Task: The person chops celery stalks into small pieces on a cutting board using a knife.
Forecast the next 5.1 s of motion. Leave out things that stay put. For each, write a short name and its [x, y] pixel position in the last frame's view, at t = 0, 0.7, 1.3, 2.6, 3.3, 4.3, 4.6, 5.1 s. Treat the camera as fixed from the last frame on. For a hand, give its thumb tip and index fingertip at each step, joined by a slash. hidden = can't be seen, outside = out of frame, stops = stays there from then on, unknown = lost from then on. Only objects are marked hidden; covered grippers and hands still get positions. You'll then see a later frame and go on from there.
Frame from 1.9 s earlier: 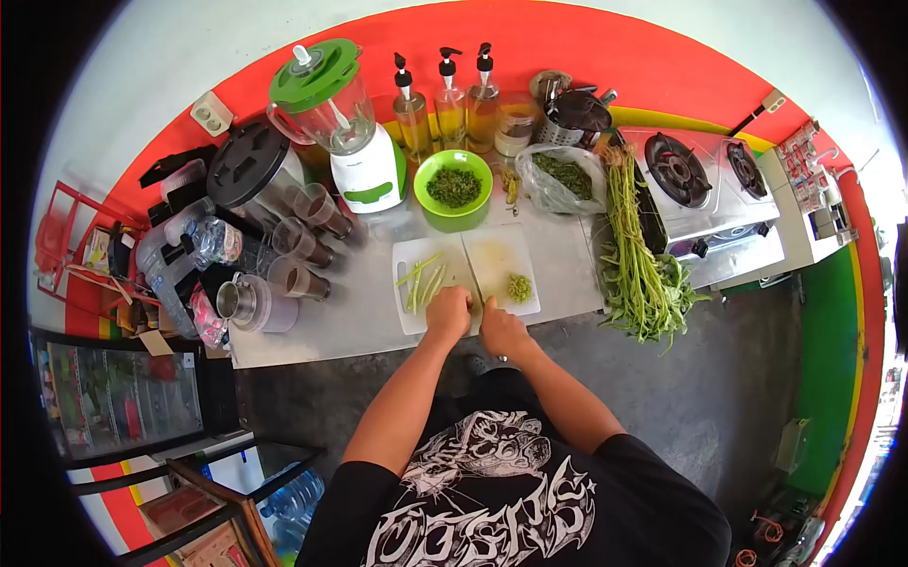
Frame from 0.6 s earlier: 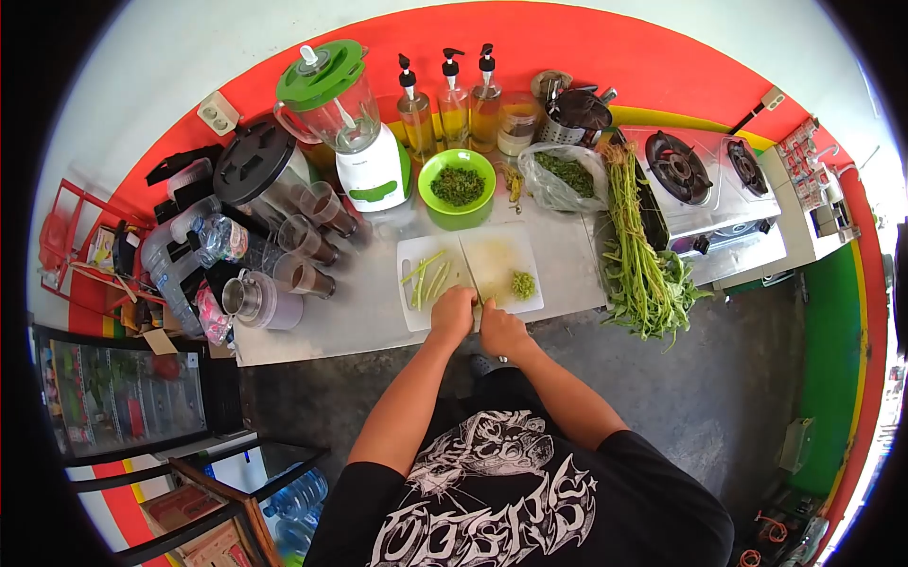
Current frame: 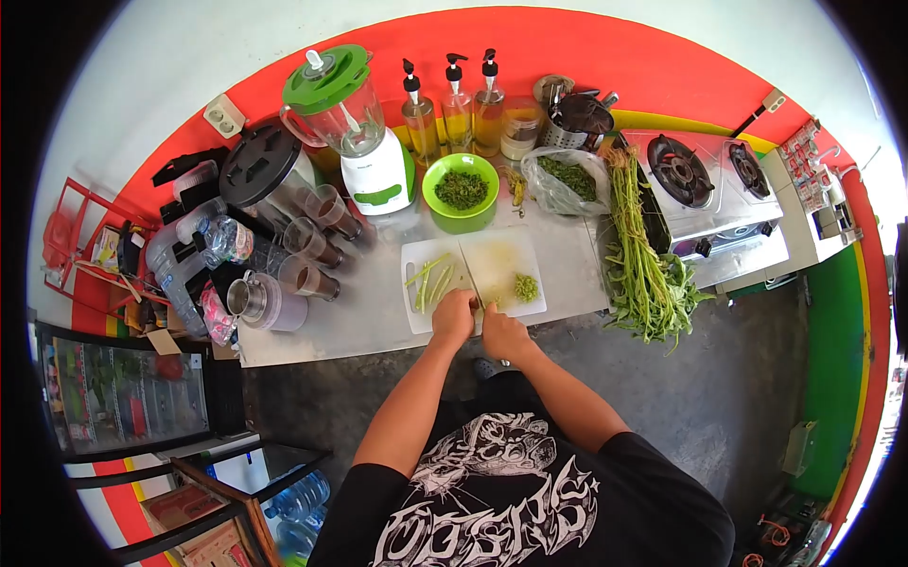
kitchen knife: [474, 285] [474, 289] [503, 286] [493, 286] [490, 280] [494, 278] [484, 291] [498, 284]
small bunch of green celery stalks: [475, 303] [474, 307] [494, 295] [490, 296] [488, 298] [486, 300] [481, 312] [479, 308]
left hand: [470, 309]/[473, 308] [472, 312]/[473, 309] [493, 302]/[493, 298] [489, 302]/[490, 299] [486, 302]/[488, 299] [489, 304]/[486, 302] [483, 315]/[480, 309] [475, 312]/[475, 308]
right hand: [490, 332]/[494, 317] [490, 332]/[496, 321] [514, 326]/[522, 317] [507, 330]/[511, 319] [503, 323]/[509, 311] [504, 317]/[511, 306] [503, 335]/[510, 323] [514, 326]/[521, 317]

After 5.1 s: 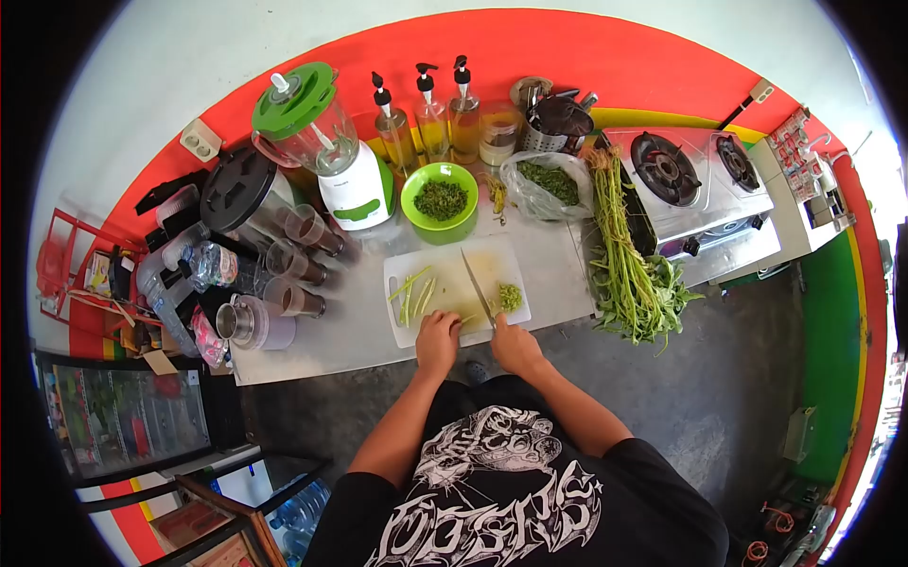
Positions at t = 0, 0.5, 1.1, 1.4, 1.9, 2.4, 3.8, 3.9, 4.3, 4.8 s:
kitchen knife: [481, 295] [471, 297] [470, 300] [468, 297] [470, 302] [466, 303] [463, 303] [464, 305] [463, 308] [460, 300]
right hand: [498, 336]/[506, 327] [490, 340]/[496, 320] [487, 345]/[493, 324] [483, 337]/[488, 322] [484, 345]/[488, 330] [483, 346]/[486, 333] [476, 343]/[482, 328] [476, 348]/[482, 333] [477, 350]/[481, 334] [477, 343]/[481, 324]

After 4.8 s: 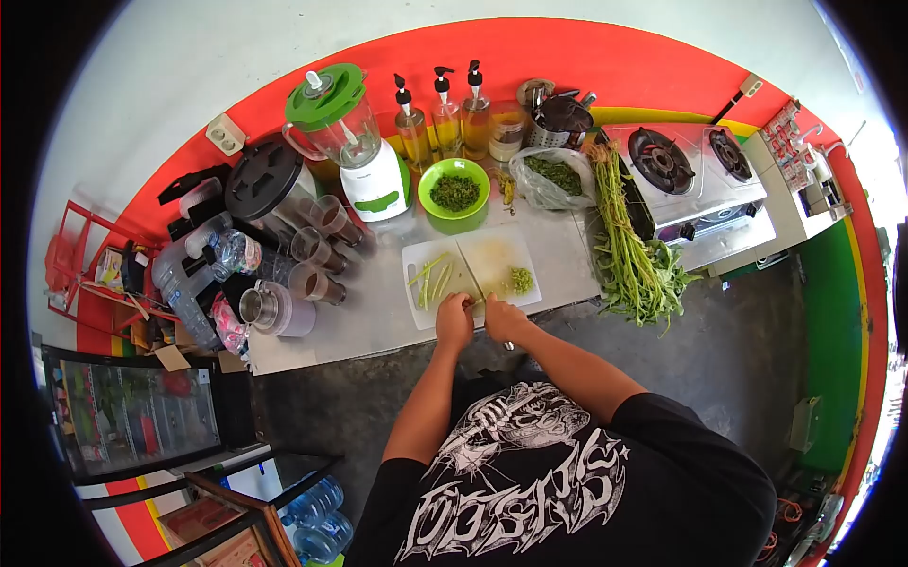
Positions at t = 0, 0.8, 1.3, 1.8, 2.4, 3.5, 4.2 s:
kitchen knife: [475, 283] [474, 285] [472, 288] [470, 286] [468, 283] [496, 277] [489, 272]
small bunch of green celery stalks: [474, 302] [475, 304] [473, 303] [473, 303] [469, 304] [492, 288] [491, 289]
left hand: [466, 307]/[470, 301] [466, 306]/[471, 302] [466, 306]/[470, 303] [466, 304]/[471, 302] [466, 308]/[469, 303] [490, 293]/[492, 289] [488, 293]/[490, 290]
right hand: [492, 323]/[495, 306] [491, 325]/[494, 312] [491, 330]/[494, 315] [487, 331]/[490, 312] [483, 324]/[488, 308] [509, 316]/[515, 303] [506, 314]/[510, 302]

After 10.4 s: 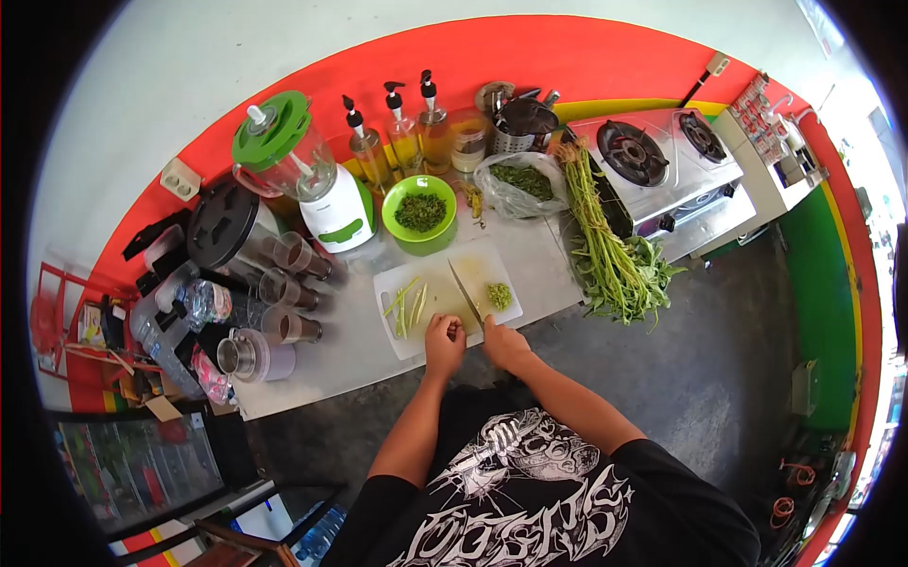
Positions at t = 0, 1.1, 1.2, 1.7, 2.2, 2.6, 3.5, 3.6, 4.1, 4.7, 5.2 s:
bunch of long green celery stalks: [417, 306] [460, 315] [457, 316] [454, 328] [447, 323] [447, 323] [447, 323] [447, 323] [448, 320] stops
left hand: [460, 328]/[459, 324] [454, 322]/[453, 316] [456, 325]/[456, 315] [456, 333]/[453, 323] [426, 338]/[426, 333] [425, 328]/[426, 324] [426, 326]/[425, 323] [426, 323]/[425, 320] [436, 323]/[436, 319] [438, 331]/[438, 328] [437, 337]/[453, 320]

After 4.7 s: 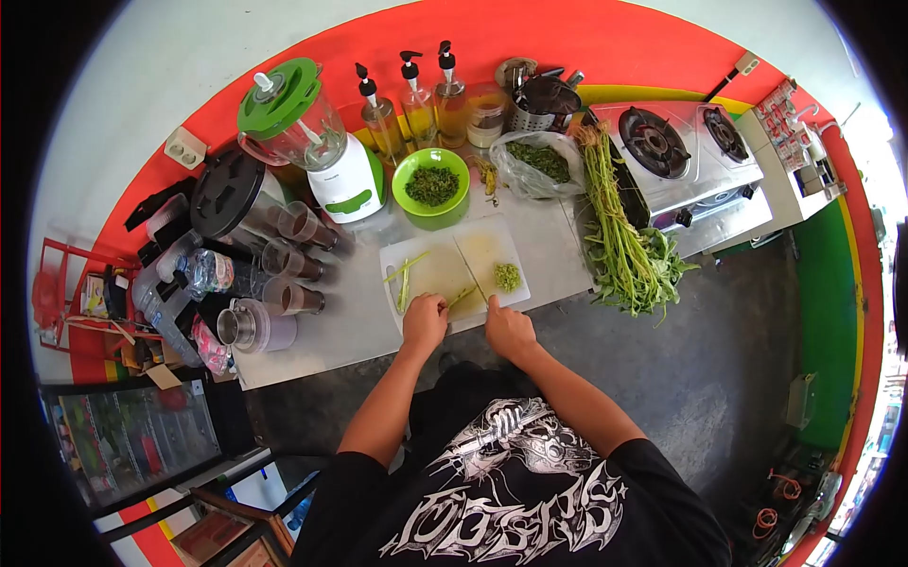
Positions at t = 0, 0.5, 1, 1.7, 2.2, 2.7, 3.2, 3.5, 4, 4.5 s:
left hand: [443, 309]/[443, 305] [442, 315]/[458, 299] stops

